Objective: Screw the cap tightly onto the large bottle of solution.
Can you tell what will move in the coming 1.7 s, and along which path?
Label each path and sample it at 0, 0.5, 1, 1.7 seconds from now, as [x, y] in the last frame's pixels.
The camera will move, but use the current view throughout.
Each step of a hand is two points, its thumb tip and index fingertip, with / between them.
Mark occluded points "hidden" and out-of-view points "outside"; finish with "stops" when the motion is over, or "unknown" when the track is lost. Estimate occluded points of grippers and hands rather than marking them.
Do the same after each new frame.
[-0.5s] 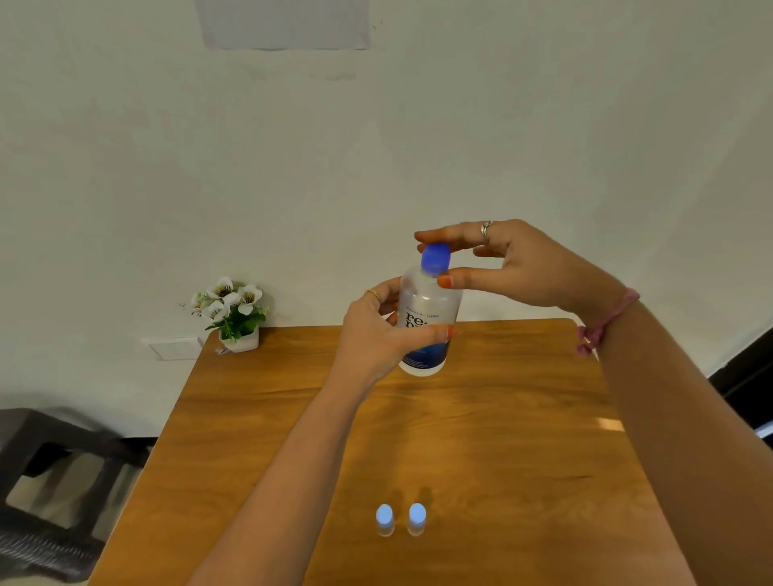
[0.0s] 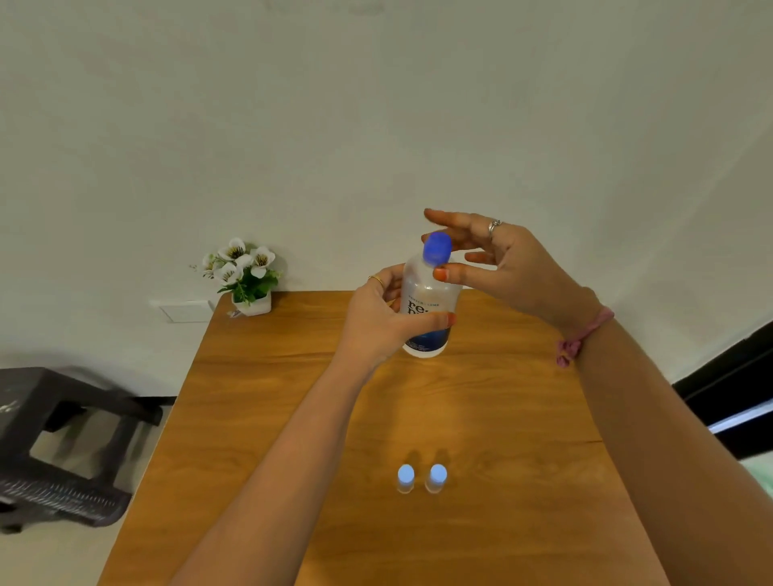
large solution bottle with blue cap: [430, 297] [420, 377] [423, 414] [423, 420]
left hand: [452, 319]/[418, 269] [434, 405]/[411, 362] [432, 451]/[418, 401] [431, 457]/[413, 397]
right hand: [434, 271]/[426, 211] [424, 401]/[427, 355] [424, 441]/[429, 395] [432, 449]/[428, 403]

